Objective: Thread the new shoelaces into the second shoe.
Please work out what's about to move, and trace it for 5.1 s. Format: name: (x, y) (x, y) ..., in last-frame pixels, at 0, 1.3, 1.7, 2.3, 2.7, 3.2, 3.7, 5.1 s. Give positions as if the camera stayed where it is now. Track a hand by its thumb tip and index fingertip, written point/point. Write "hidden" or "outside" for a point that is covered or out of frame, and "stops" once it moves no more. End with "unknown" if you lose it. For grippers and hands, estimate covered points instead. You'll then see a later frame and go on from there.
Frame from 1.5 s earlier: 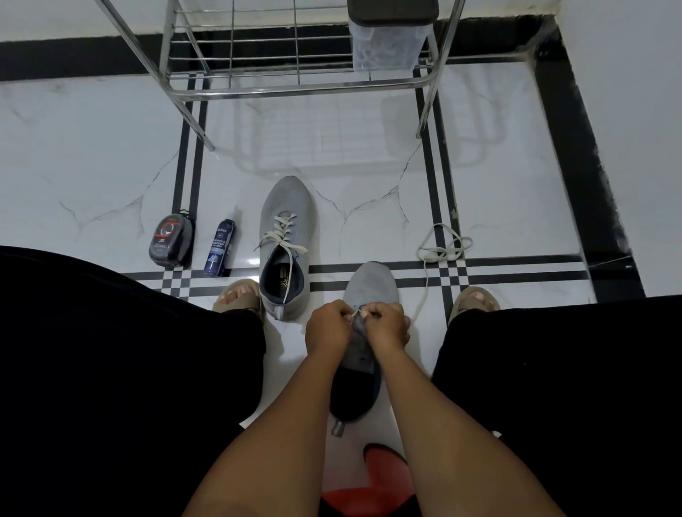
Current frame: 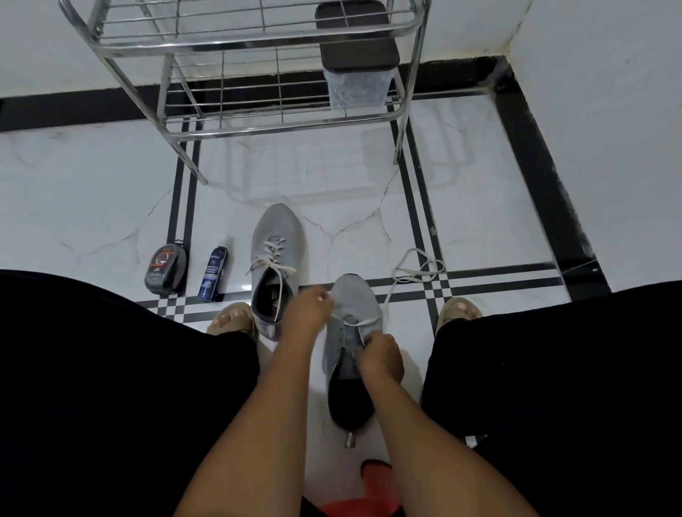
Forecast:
white shoelace: (400, 279) (369, 316) (368, 318) (362, 314) (360, 315) (360, 319) (359, 318) (337, 280)
left hand: (329, 295)/(327, 298) (316, 337)/(298, 314) (324, 327)/(326, 329) (307, 326)/(285, 337) (326, 320)/(325, 303) (318, 333)/(311, 325) (309, 322)/(302, 327) (281, 298)/(286, 312)
right hand: (361, 343)/(364, 343) (367, 341)/(364, 346) (369, 342)/(365, 344) (363, 325)/(361, 333) (369, 323)/(366, 328) (369, 338)/(367, 339) (368, 334)/(363, 340) (444, 202)/(437, 239)

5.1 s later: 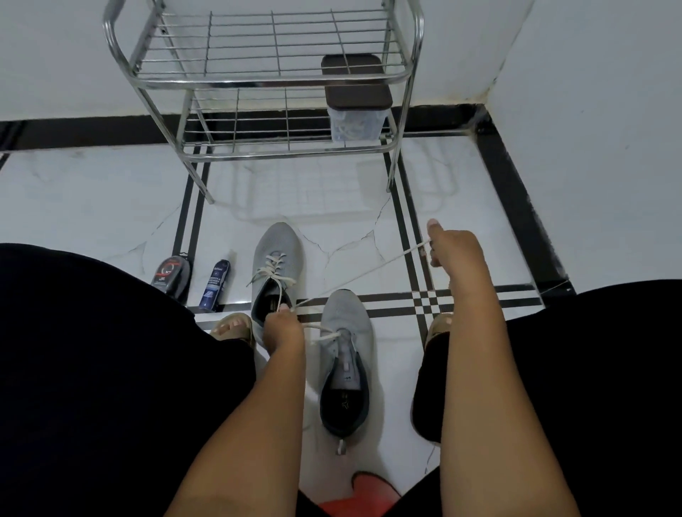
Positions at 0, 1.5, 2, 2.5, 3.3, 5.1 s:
white shoelace: (336, 288) (304, 320) (306, 324) (309, 324) (314, 318) hidden
left hand: (283, 306)/(286, 320) (335, 322)/(336, 330) (339, 328)/(343, 335) (342, 332)/(345, 335) (345, 338)/(348, 334) unknown
right hand: (432, 219)/(426, 251) (350, 345)/(360, 347) (365, 343)/(358, 340) (366, 350)/(357, 342) (364, 333)/(357, 333) unknown

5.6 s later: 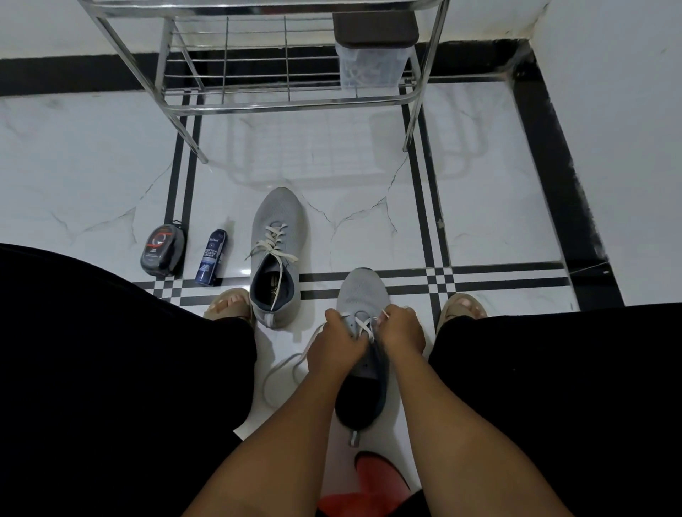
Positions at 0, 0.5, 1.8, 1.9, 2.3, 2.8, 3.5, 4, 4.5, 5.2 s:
grey sneaker: (364, 352) (369, 355) (366, 356) (367, 355) (365, 358) (368, 356) (360, 383) stops
white shoelace: (360, 323) (371, 324) (367, 322) (367, 322) (365, 326) (362, 323) (362, 324) (370, 284) (376, 251) (373, 209)
left hand: (366, 329)/(343, 323) (357, 339)/(353, 311) (344, 323)/(344, 319) (344, 321)/(342, 320) (339, 335)/(334, 327) (346, 347)/(330, 331) (339, 299)/(335, 310) (363, 166)/(349, 185) (388, 53)/(361, 102) outside
right hand: (382, 315)/(385, 318) (416, 312)/(425, 299) (393, 322)/(392, 320) (391, 321)/(390, 320) (389, 323)/(387, 324) (387, 317)/(387, 320) (386, 282)/(375, 279) (379, 138)/(377, 145) (386, 64)/(397, 62) outside

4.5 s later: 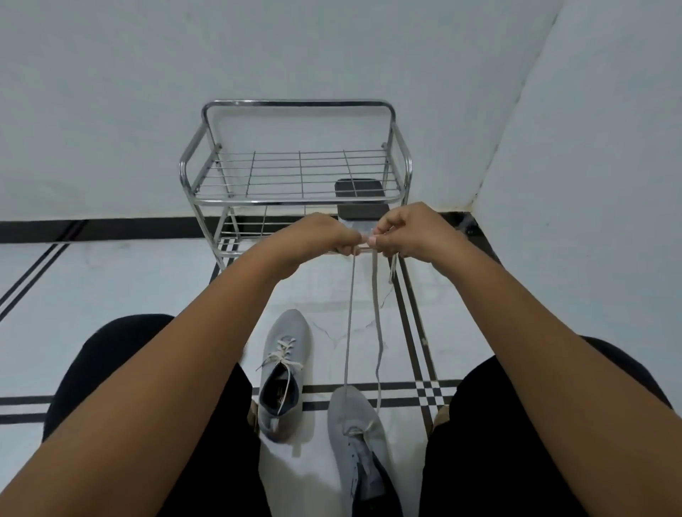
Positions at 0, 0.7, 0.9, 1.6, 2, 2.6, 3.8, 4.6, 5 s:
white shoelace: (364, 341) (360, 312) (360, 308) (363, 305) (361, 306) (362, 306) (353, 327) (338, 400) (335, 405)
left hand: (365, 239)/(354, 258) (362, 212)/(362, 200) (365, 207)/(367, 204) (372, 201)/(372, 200) (371, 201)/(371, 202) (372, 202)/(371, 202) (352, 231)/(350, 240) unknown
right hand: (366, 242)/(371, 241) (372, 192)/(377, 191) (374, 191)/(376, 189) (372, 183)/(373, 185) (371, 181)/(371, 182) (372, 178)/(371, 182) (391, 279)/(381, 286) (372, 427)/(369, 424) (379, 421)/(376, 426)

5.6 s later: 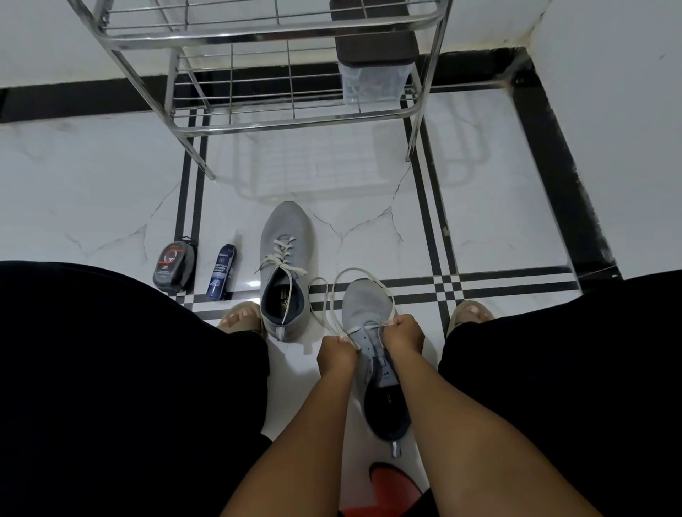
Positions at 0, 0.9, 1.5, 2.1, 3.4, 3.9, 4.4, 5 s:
white shoelace: (343, 306) (373, 284) (392, 225) (395, 218) (376, 239) (373, 317) (374, 317) (369, 319)
left hand: (345, 340)/(346, 347) (366, 184)/(371, 193) outside outside (387, 90)/(386, 95) (335, 317)/(335, 318) (381, 337)/(363, 331) (353, 343)/(361, 335)
right hand: (393, 324)/(390, 326) (384, 159)/(378, 163) outside outside (372, 151)/(375, 154) (429, 253)/(420, 260) (401, 283)/(396, 277) (384, 324)/(381, 329)

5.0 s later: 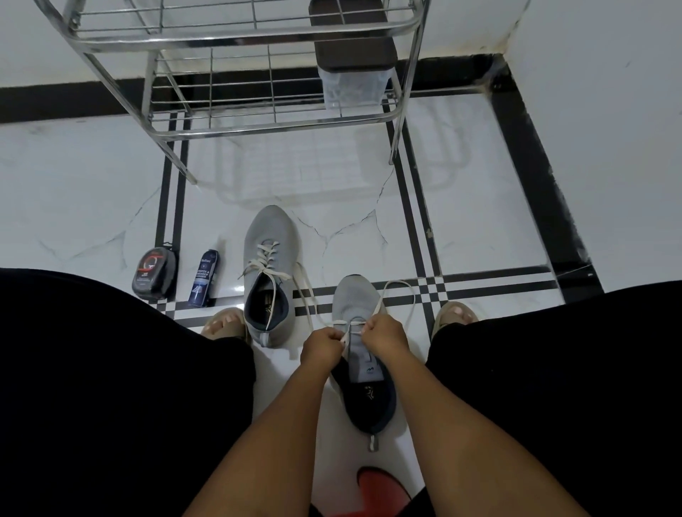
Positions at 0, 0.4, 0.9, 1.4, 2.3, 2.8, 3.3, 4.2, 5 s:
grey sneaker: (362, 355) (360, 356) (361, 355) (363, 356) (367, 361) (367, 360) (363, 364) (360, 357) (359, 369)
white shoelace: (354, 322) (351, 323) (350, 322) (358, 322) (344, 322) (348, 326) (343, 333) (346, 330) (350, 318)
left hand: (339, 347)/(347, 338) (340, 347)/(348, 340) (342, 345)/(347, 338) (335, 331)/(340, 330) (304, 299)/(310, 296) (337, 330)/(338, 345) (306, 352)/(306, 345) (337, 325)/(340, 323) (352, 290)/(360, 300)
right hand: (369, 327)/(366, 332) (368, 326)/(364, 329) (364, 326)/(361, 328) (366, 338)/(387, 325) (374, 337)/(374, 337) (372, 335)/(374, 339) (378, 340)/(375, 345) (370, 337)/(375, 341) (363, 264)/(358, 264)

